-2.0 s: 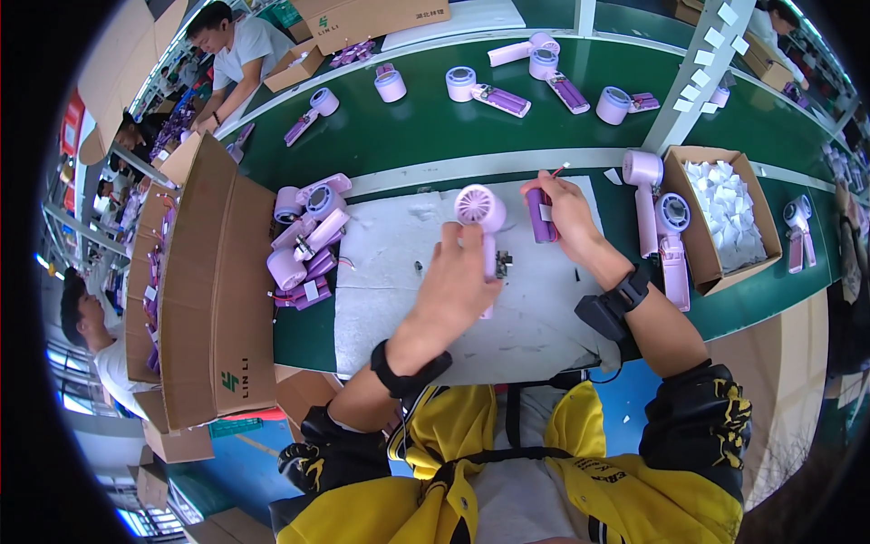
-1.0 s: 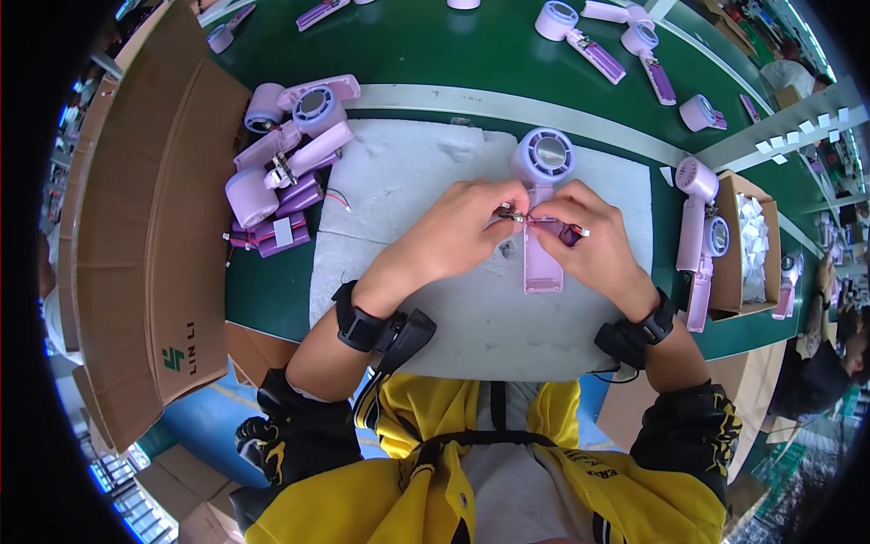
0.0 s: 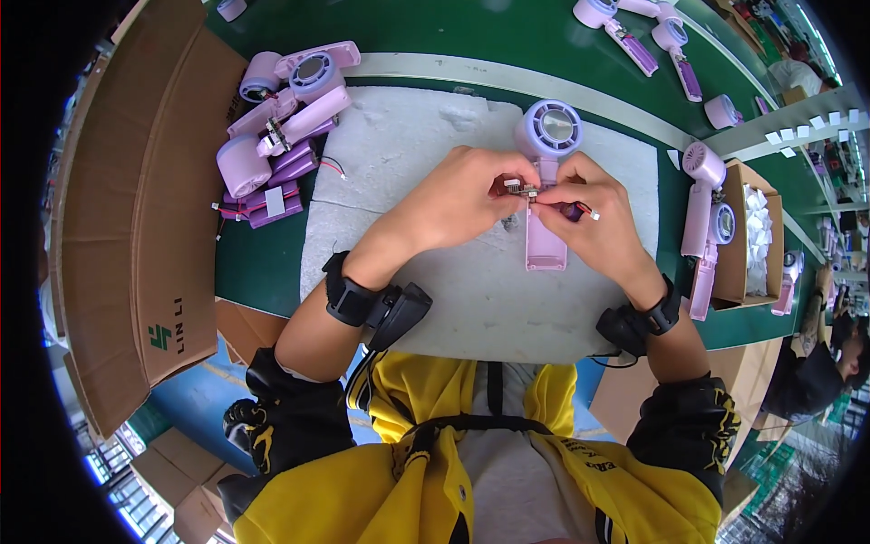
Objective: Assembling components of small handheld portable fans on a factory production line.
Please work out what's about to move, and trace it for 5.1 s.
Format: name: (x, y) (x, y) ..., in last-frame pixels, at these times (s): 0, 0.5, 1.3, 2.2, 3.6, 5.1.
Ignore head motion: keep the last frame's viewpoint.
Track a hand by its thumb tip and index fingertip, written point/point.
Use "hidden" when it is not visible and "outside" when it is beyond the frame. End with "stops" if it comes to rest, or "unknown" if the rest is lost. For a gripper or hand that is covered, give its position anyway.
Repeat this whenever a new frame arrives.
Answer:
purple battery pack: (571, 211) (563, 214) (569, 202) (569, 209) (572, 203) (560, 231)
left hand: (517, 199)/(532, 186) (515, 206)/(534, 192) (540, 181)/(533, 191) (525, 190)/(529, 188) (509, 192)/(523, 160) (524, 201)/(533, 164)
right hand: (541, 211)/(542, 198) (539, 211)/(544, 197) (540, 193)/(543, 178) (537, 198)/(533, 188) (533, 195)/(529, 183) (537, 187)/(542, 164)

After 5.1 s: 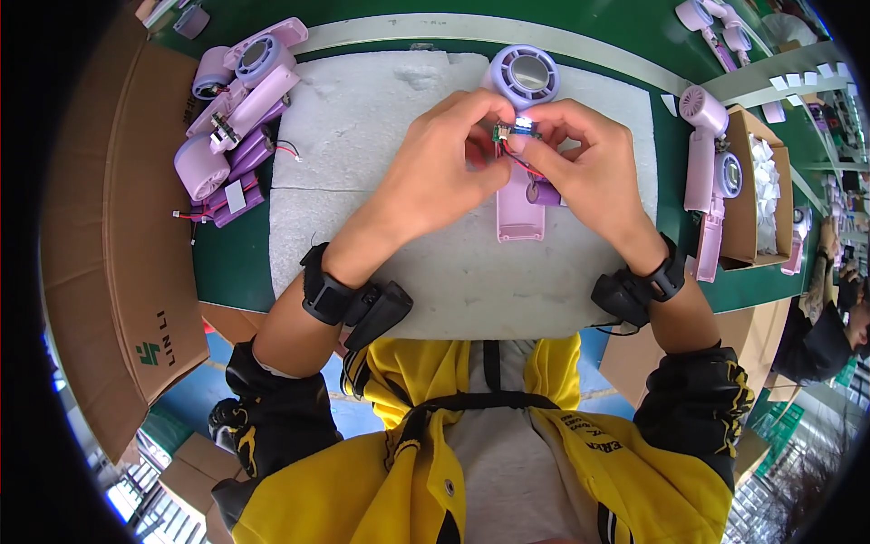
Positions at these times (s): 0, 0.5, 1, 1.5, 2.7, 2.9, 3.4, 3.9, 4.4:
lilac handheld fan: (522, 143) (519, 144) (517, 144) (517, 141) (512, 135) (499, 141) (497, 137) (462, 126) (433, 120)
purple battery pack: (545, 192) (556, 194) (556, 194) (556, 194) (559, 168) (544, 173) (539, 172) (514, 156) (514, 156)
left hand: (502, 162)/(508, 120) (502, 169)/(512, 122) (503, 165)/(516, 123) (502, 142)/(525, 122) (486, 156)/(518, 129) (477, 161)/(509, 135) (481, 161)/(507, 136) (444, 147)/(465, 125) (425, 142)/(438, 116)
right hand: (516, 145)/(519, 119) (535, 148)/(534, 130) (534, 149)/(533, 129) (531, 142)/(534, 125) (584, 195)/(583, 184) (567, 199)/(572, 189) (559, 185)/(565, 180) (536, 164)/(541, 153) (556, 149)/(563, 112)

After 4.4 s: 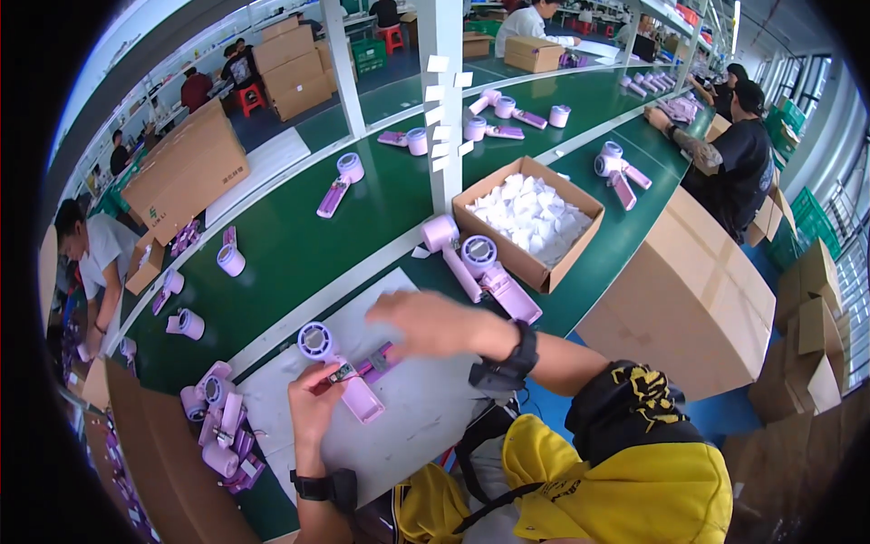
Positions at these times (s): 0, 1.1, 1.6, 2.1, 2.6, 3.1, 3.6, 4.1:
lilac handheld fan: (339, 370) (342, 361) (349, 365) (351, 361) (339, 358) (356, 366) (342, 366) (332, 308)
purple battery pack: (379, 360) (402, 395) (397, 407) (392, 396) (382, 397) (392, 411) (376, 411) (351, 329)
left hand: (344, 385)/(340, 366) (376, 395)/(368, 371) (377, 406)/(372, 374) (370, 389)/(371, 361) (370, 395)/(363, 365) (393, 417)/(378, 381) (385, 422)/(370, 385) (364, 380)/(337, 351)
right hand: (401, 340)/(388, 318) (443, 416)/(379, 380) (436, 427)/(388, 392) (432, 415)/(395, 389) (421, 420)/(393, 398) (424, 435)/(384, 392) (408, 437)/(375, 403) (371, 346)/(344, 310)

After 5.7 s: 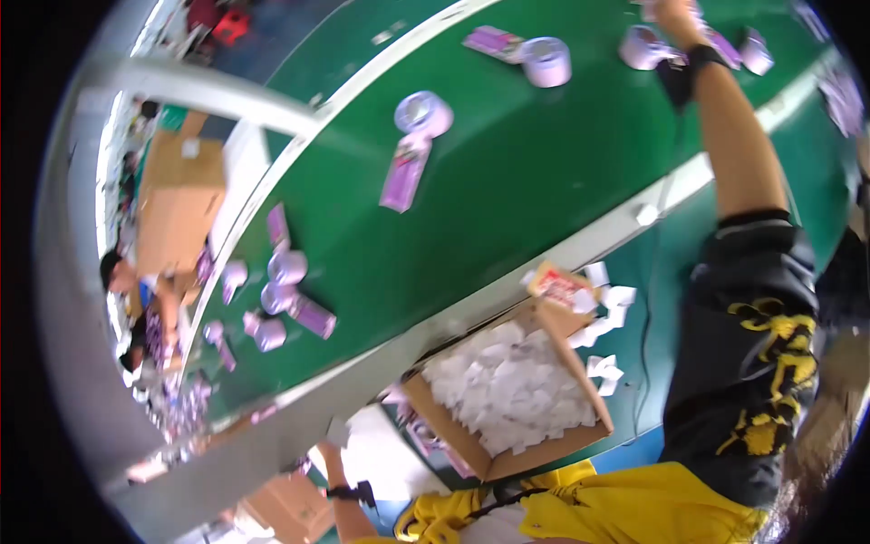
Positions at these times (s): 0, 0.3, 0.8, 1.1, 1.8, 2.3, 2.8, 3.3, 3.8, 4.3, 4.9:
lilac handheld fan: (684, 16) outside (666, 436) (456, 397) (428, 421) stops
lilac handheld fan: (265, 330) (265, 330) (289, 303) (298, 438) (350, 409) (363, 404) (369, 406) (363, 418) (363, 418) (385, 390) (392, 393)
lilac handheld fan: (296, 430) (296, 430) (296, 430) (296, 430) (296, 430) (296, 430) (299, 428) (291, 461) (358, 407) (416, 365) (355, 433)
purple battery pack: (308, 426) (308, 426) (308, 426) (308, 426) (308, 426) (308, 426) (308, 426) (308, 426) (308, 426) (308, 426) (321, 402)
left hand: (334, 423)/(331, 424) (326, 393)/(322, 394) (317, 281)/(290, 263) (328, 416)/(284, 394) (322, 404)/(327, 369) (308, 389)/(292, 388) (317, 397)/(308, 391) (336, 445)/(332, 451) (359, 414)/(351, 410) (396, 401)/(386, 385) (382, 391)/(383, 369)
right hand: outside (732, 11)/outside (651, 466)/(692, 404) (477, 403)/(453, 384) (401, 393)/(382, 373) (409, 402)/(377, 400) (397, 414)/(380, 408) (376, 427)/(369, 407) (371, 395)/(369, 366) (441, 368)/(436, 352) (344, 400)/(346, 391)

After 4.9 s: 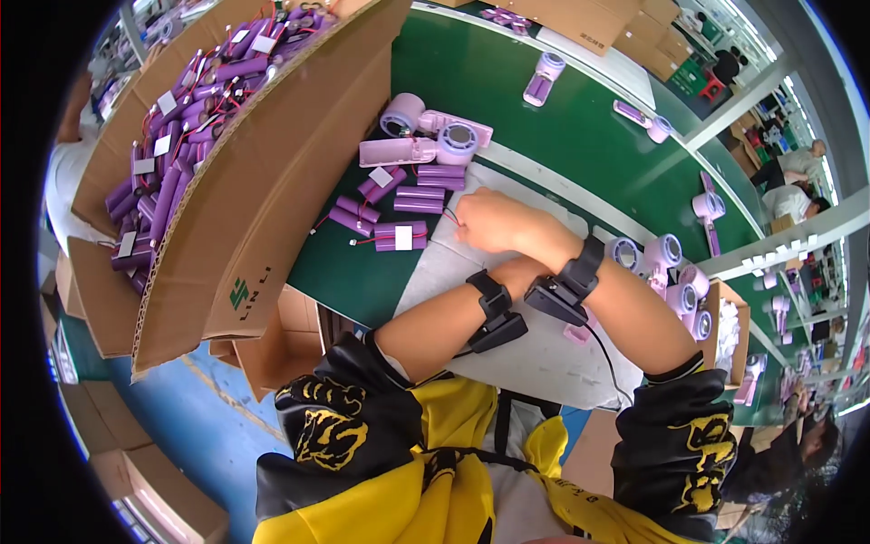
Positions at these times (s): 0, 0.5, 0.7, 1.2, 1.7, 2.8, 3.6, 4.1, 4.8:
purple battery pack: (420, 200) (651, 281) (631, 302) (612, 297) hidden (610, 307) (610, 311) (607, 306) (602, 300)
left hand: (562, 269)/(569, 252) (578, 301)/(586, 286) (569, 297)/(573, 285) (548, 287)/(567, 284) (548, 291)/(565, 286) (579, 302)/(587, 286) (578, 305)/(591, 295) (560, 303)/(570, 296) (565, 284)/(560, 287)
right hand: (458, 234)/(465, 228) (685, 210)/(676, 228) (627, 252)/(625, 269) (580, 287)/(593, 285) (610, 277)/(621, 270) (589, 303)/(593, 293) (588, 306)/(590, 297) (588, 302)/(585, 291) (572, 293)/(574, 287)

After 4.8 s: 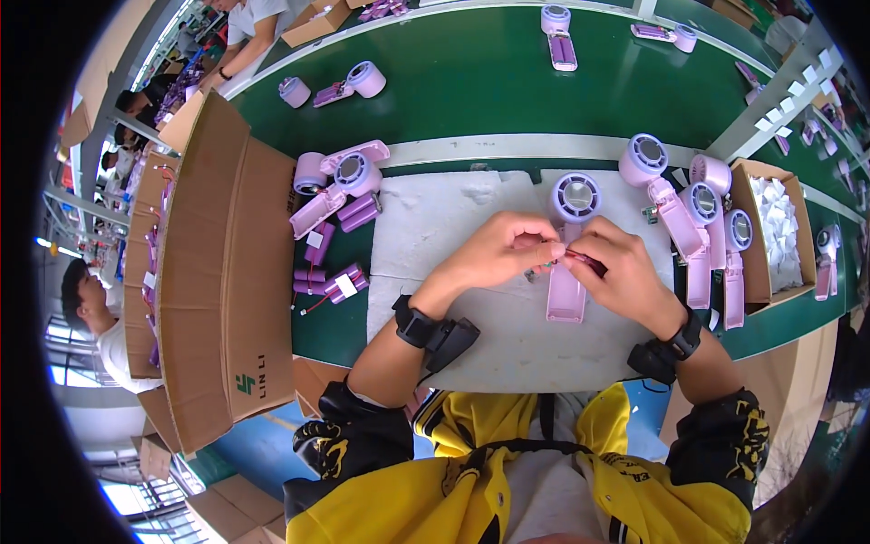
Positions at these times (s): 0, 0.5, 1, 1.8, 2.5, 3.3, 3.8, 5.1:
purple battery pack: (594, 264) (602, 259) (595, 260) (594, 257) (599, 255) (602, 250) (606, 248) (615, 255)
left hand: (558, 254)/(556, 257) (552, 255)/(558, 250) (537, 265)/(554, 242) (537, 265)/(540, 233) (541, 256)/(560, 228) (542, 249)/(560, 230) (546, 251)/(562, 231) (554, 254)/(571, 230)
right hand: (572, 260)/(572, 252) (572, 259)/(569, 251) (565, 267)/(559, 256) (567, 263)/(564, 254) (567, 255)/(567, 236) (564, 253)/(575, 222) (567, 250)/(575, 221) (585, 250)/(586, 233)

